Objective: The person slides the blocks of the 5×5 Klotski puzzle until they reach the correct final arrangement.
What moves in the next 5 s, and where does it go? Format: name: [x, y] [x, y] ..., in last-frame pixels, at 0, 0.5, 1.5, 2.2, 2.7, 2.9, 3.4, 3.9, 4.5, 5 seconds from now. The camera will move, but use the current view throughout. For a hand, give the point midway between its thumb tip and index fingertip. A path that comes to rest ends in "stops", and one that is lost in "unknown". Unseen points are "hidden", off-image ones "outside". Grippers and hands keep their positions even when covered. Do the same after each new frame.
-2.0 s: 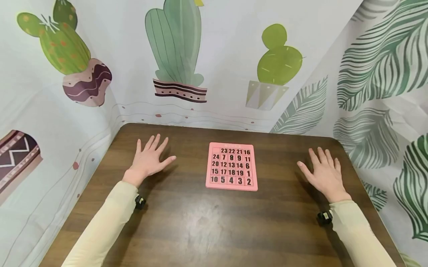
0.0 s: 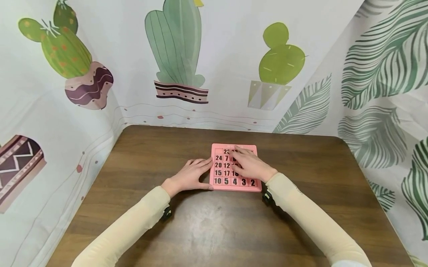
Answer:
right hand: [231, 160] [223, 159] [235, 163] [237, 156] [245, 158] [241, 158] [244, 156] [253, 159] [247, 160] [253, 167]

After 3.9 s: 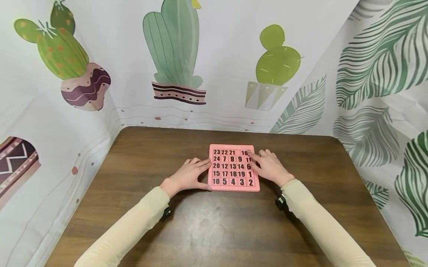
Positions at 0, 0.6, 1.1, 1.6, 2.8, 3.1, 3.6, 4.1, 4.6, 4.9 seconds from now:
right hand: [250, 159] [245, 160] [251, 167] [250, 161] [252, 171] [251, 168] [253, 173] [256, 183] [254, 175] [255, 174]

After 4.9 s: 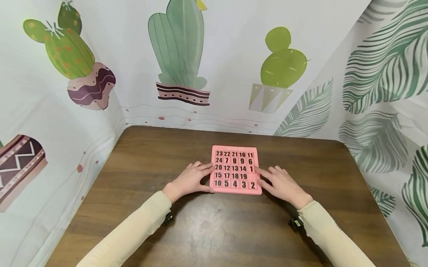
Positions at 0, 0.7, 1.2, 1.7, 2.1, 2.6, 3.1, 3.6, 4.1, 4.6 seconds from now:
pink tile 2: [253, 185] [253, 185] [252, 180] stops
pink tile 3: [243, 185] [243, 185] [243, 185] [243, 185] [244, 184] [250, 185] stops
right hand: [258, 177] [261, 198] [260, 191] [257, 188] [248, 193] [253, 194] [257, 194] [246, 194] [238, 194] [246, 194]

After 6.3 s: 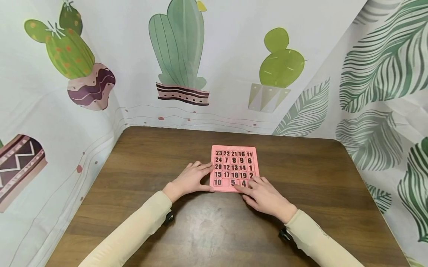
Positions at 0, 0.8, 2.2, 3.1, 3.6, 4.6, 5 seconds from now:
right hand: [240, 192] [233, 191] [231, 190] [218, 181] [218, 187] [218, 170] [218, 173]

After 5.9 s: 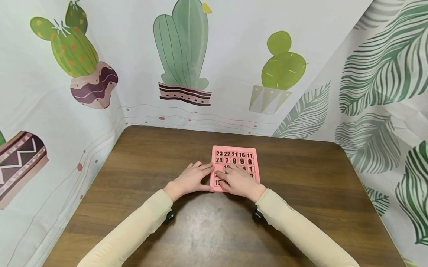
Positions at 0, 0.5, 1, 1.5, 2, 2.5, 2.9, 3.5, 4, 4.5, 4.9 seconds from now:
right hand: [219, 178] [219, 165] [220, 166] [220, 171] [221, 172] [221, 162] [221, 160] [221, 165] [222, 166] [227, 162] [227, 162]

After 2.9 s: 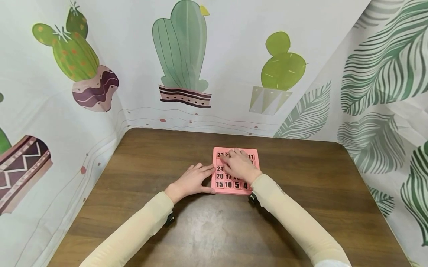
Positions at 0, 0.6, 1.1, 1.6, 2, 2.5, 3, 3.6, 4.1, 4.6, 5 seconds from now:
right hand: [222, 161] [222, 166] [223, 167] [228, 163] [228, 163] [227, 163] [224, 163] [228, 160] [223, 160] [234, 159] [236, 159]

